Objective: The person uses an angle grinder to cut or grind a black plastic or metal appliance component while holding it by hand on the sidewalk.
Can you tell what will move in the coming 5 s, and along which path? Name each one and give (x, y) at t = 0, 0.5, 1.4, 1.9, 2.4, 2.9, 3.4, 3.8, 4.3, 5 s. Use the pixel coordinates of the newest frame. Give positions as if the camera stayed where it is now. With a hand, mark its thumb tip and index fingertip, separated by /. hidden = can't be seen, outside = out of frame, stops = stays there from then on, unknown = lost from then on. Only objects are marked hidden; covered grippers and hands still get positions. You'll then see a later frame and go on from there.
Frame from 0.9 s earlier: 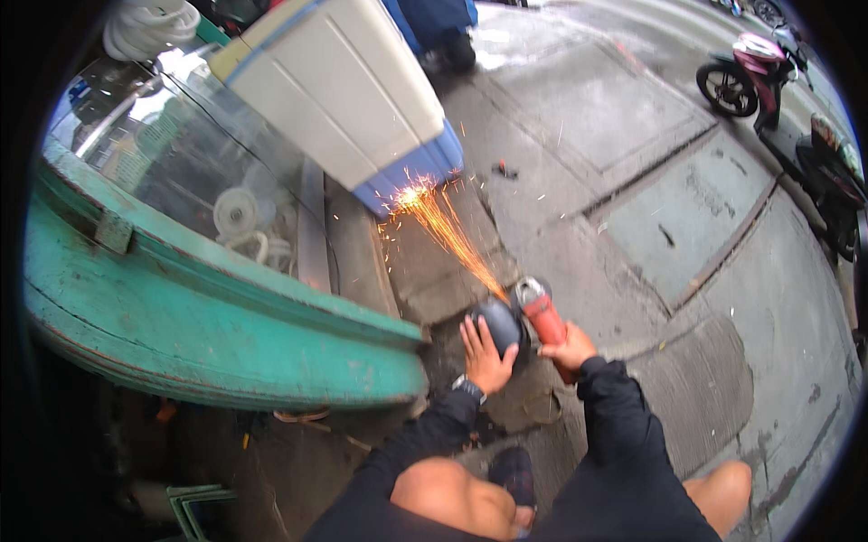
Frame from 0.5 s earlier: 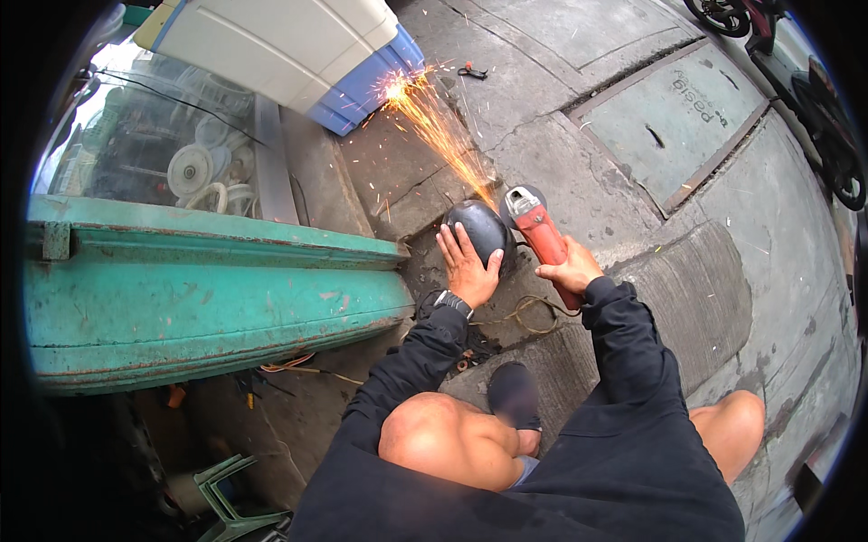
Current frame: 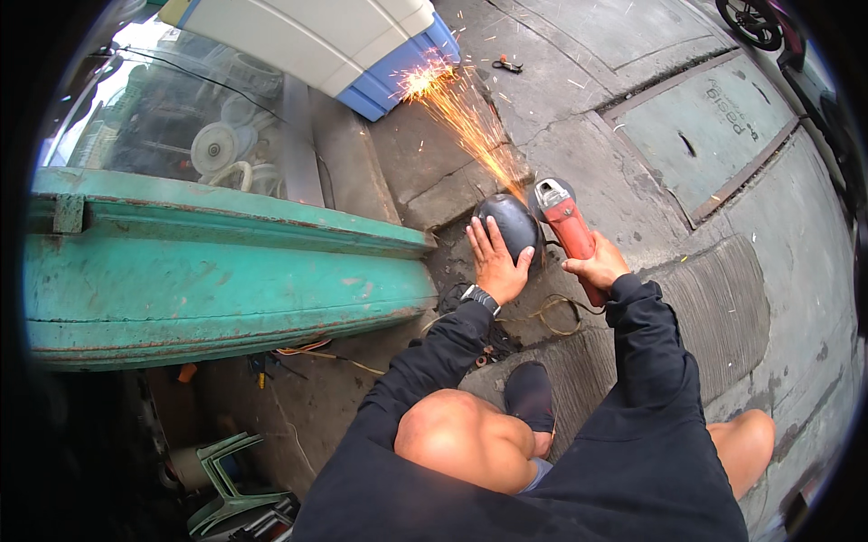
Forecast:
red angle grinder: (571, 230) (564, 225) (568, 233) (566, 229) (576, 248) (563, 227) (570, 236) (577, 249) (566, 229) (577, 249)
right hand: (564, 264)/(583, 242) (561, 263)/(582, 241) (563, 270)/(585, 246) (562, 265)/(582, 242) (570, 284)/(592, 261) (558, 262)/(580, 240) (565, 272)/(586, 249) (569, 283)/(590, 260) (562, 266)/(583, 245) (570, 285)/(590, 263)

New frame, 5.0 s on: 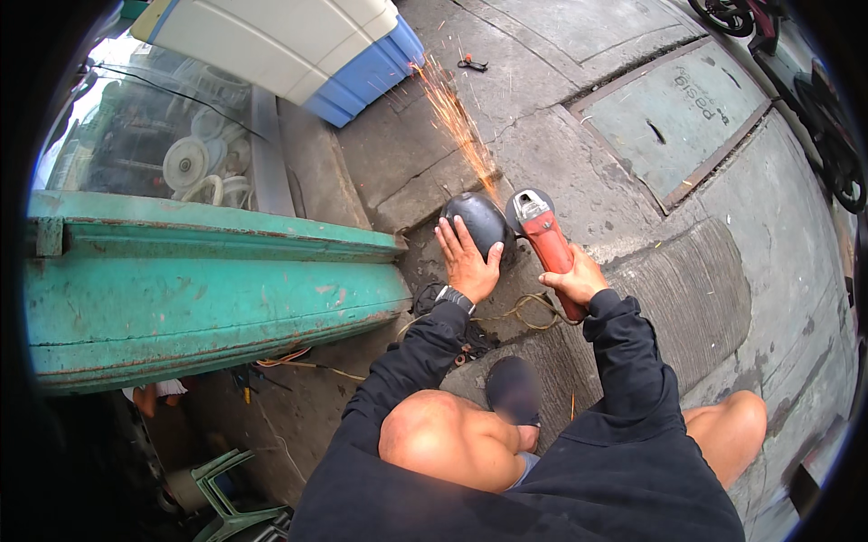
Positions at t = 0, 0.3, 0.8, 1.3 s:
red angle grinder: (548, 243) (540, 229) (522, 205) (537, 227)
right hand: (543, 278)/(562, 256) (537, 266)/(557, 243) (523, 242)/(540, 219) (535, 263)/(554, 239)

